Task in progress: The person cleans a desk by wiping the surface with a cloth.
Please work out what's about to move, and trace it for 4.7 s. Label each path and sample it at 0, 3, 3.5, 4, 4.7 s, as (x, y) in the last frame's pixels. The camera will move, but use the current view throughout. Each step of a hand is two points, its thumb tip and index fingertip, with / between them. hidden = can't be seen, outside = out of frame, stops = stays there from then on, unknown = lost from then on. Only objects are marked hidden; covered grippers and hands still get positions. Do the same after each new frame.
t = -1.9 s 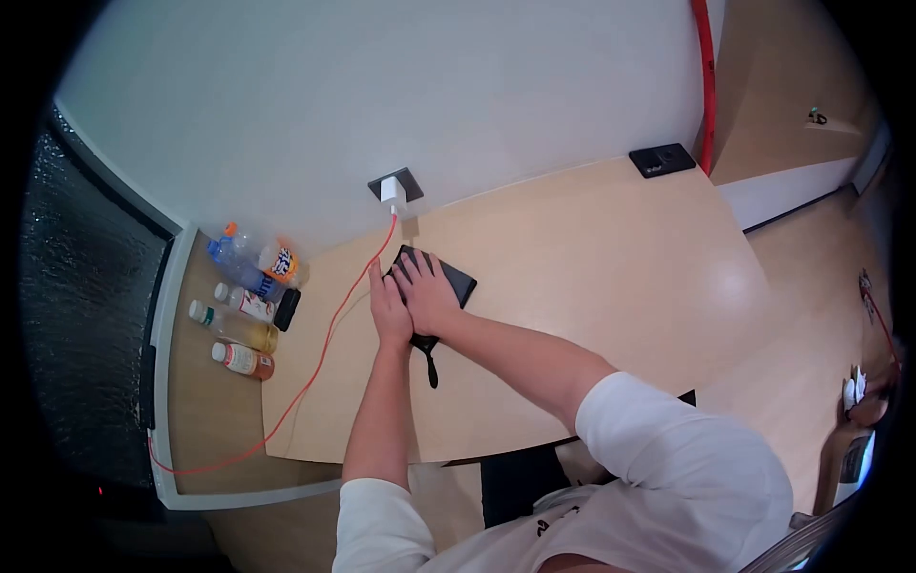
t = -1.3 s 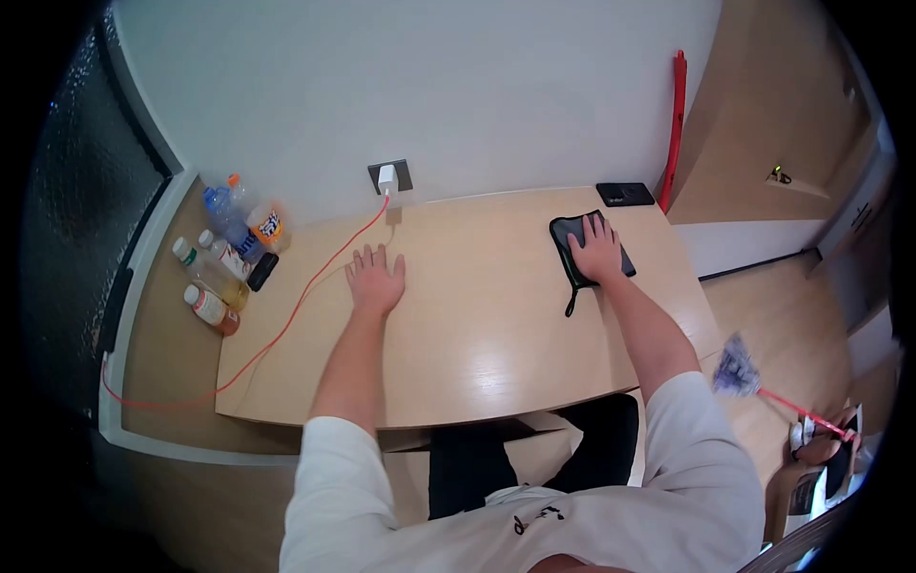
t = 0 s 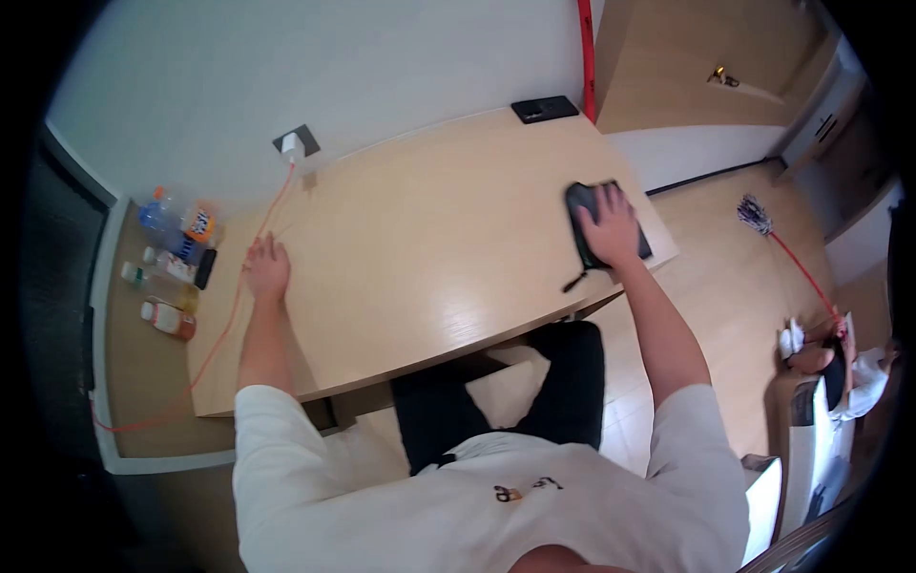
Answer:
dark gray cloth with loop: (607, 225) hidden (603, 199) (578, 157) (624, 240)

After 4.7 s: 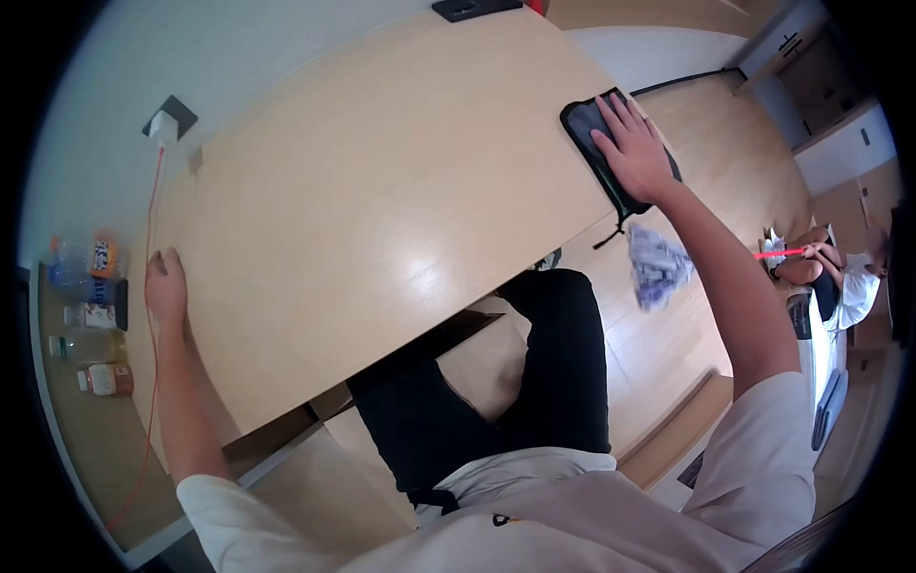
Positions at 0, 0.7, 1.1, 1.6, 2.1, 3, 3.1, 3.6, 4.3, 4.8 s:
dark gray cloth with loop: (618, 152) (545, 49) (598, 161) (512, 70) (496, 81) (464, 85) (448, 67) (429, 52) (520, 231) (578, 139)
right hand: (599, 135)/(606, 98) (521, 38)/(534, 16) (565, 148)/(576, 102) (477, 61)/(497, 29) (458, 70)/(485, 38) (423, 77)/(445, 41) (408, 62)/(431, 29) (389, 47)/(418, 19) (478, 235)/(499, 171) (550, 118)/(568, 84)

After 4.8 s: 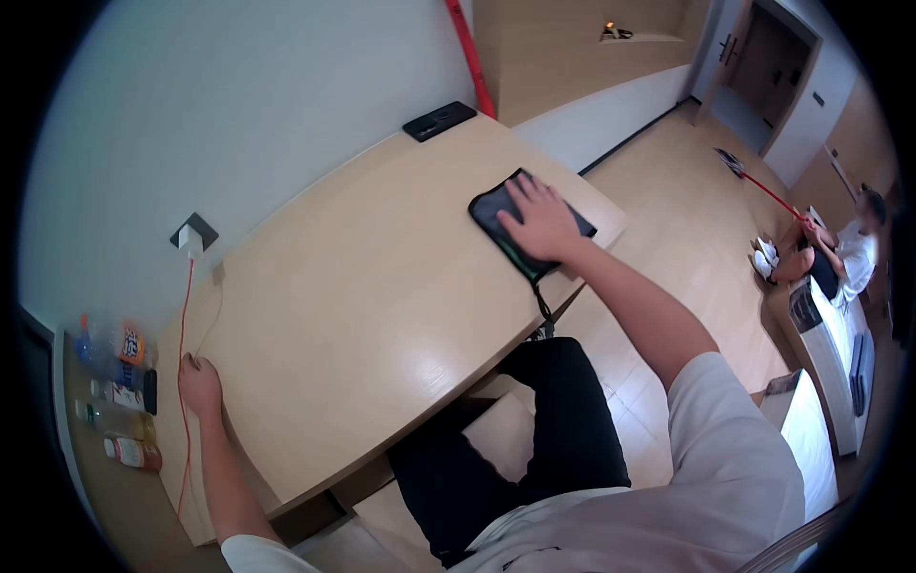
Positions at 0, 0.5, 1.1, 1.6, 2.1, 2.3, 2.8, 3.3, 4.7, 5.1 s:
dark gray cloth with loop: (530, 225) (493, 148) (385, 208) (322, 372) (554, 184) (431, 240) (347, 332) (510, 221) (555, 215) (539, 259)
right hand: (502, 214)/(514, 180) (473, 141)/(489, 119) (355, 215)/(366, 181) (297, 387)/(284, 339) (522, 172)/(549, 151) (395, 239)/(414, 203) (322, 338)/(318, 305) (478, 213)/(498, 180) (551, 271)/(554, 228) (550, 318)/(538, 303)

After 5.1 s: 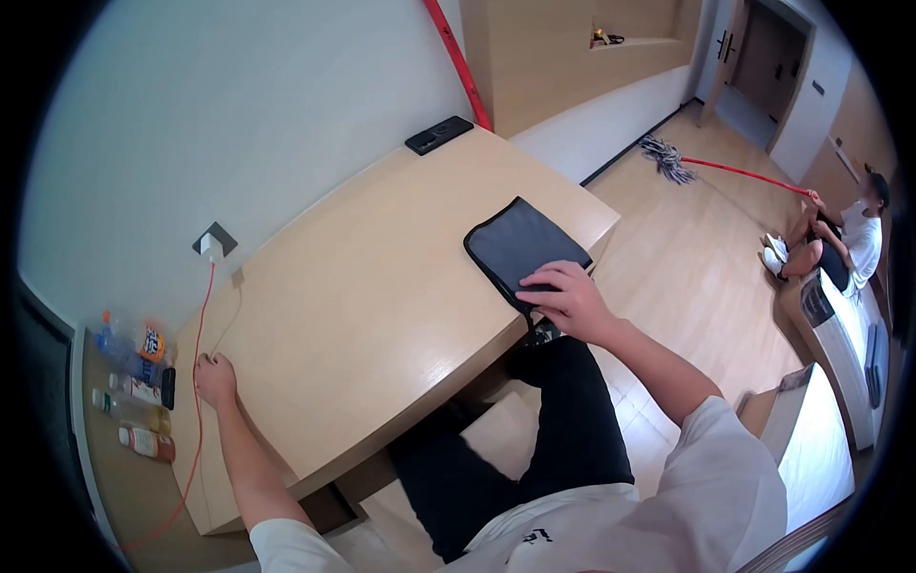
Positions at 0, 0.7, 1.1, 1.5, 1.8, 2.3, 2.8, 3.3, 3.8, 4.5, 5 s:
dark gray cloth with loop: (524, 254) (442, 256) (522, 272) (523, 271) (543, 275) (551, 327) (430, 336) (389, 322) (444, 261) (501, 163) (534, 184)
left hand: (216, 358)/(204, 357) (215, 358)/(203, 358) (214, 358)/(204, 358) (215, 356)/(208, 360) (275, 343)/(265, 331) (503, 354)/(485, 323) (351, 298)/(342, 278) (315, 358)/(314, 353) (231, 365)/(218, 358) stops
right hand: (538, 309)/(524, 294) (468, 191)/(474, 162) (558, 230)/(566, 187) (552, 238)/(569, 194) (549, 230)/(561, 183) (580, 284)/(571, 260) (505, 222)/(483, 237) (493, 269)/(489, 267) (435, 264)/(433, 229) (492, 157)/(498, 138) (530, 177)/(537, 154)

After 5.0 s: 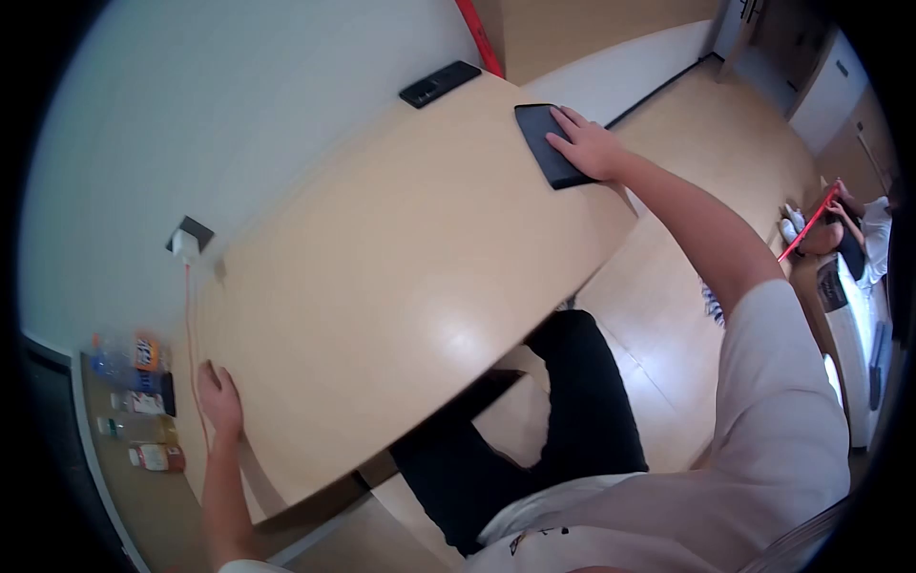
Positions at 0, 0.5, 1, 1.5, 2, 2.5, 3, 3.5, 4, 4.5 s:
dark gray cloth with loop: (558, 145) (608, 181) (500, 104) (517, 114) (563, 153) (546, 127) (290, 372) (540, 183) (406, 305) (436, 247)
right hand: (553, 136)/(559, 107) (601, 172)/(606, 137) (490, 96)/(501, 75) (509, 105)/(518, 86) (559, 149)/(564, 116) (541, 134)/(537, 105) (280, 389)/(258, 349) (512, 187)/(515, 148) (382, 327)/(369, 277) (409, 259)/(409, 211)

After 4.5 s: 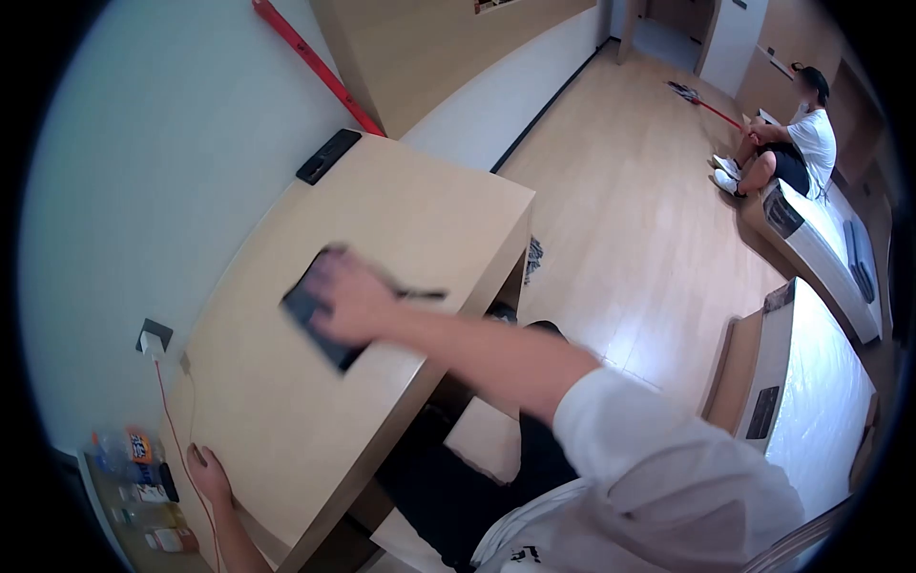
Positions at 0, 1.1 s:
dark gray cloth with loop: (338, 305) (416, 172)
right hand: (319, 320)/(313, 280) (399, 168)/(409, 140)

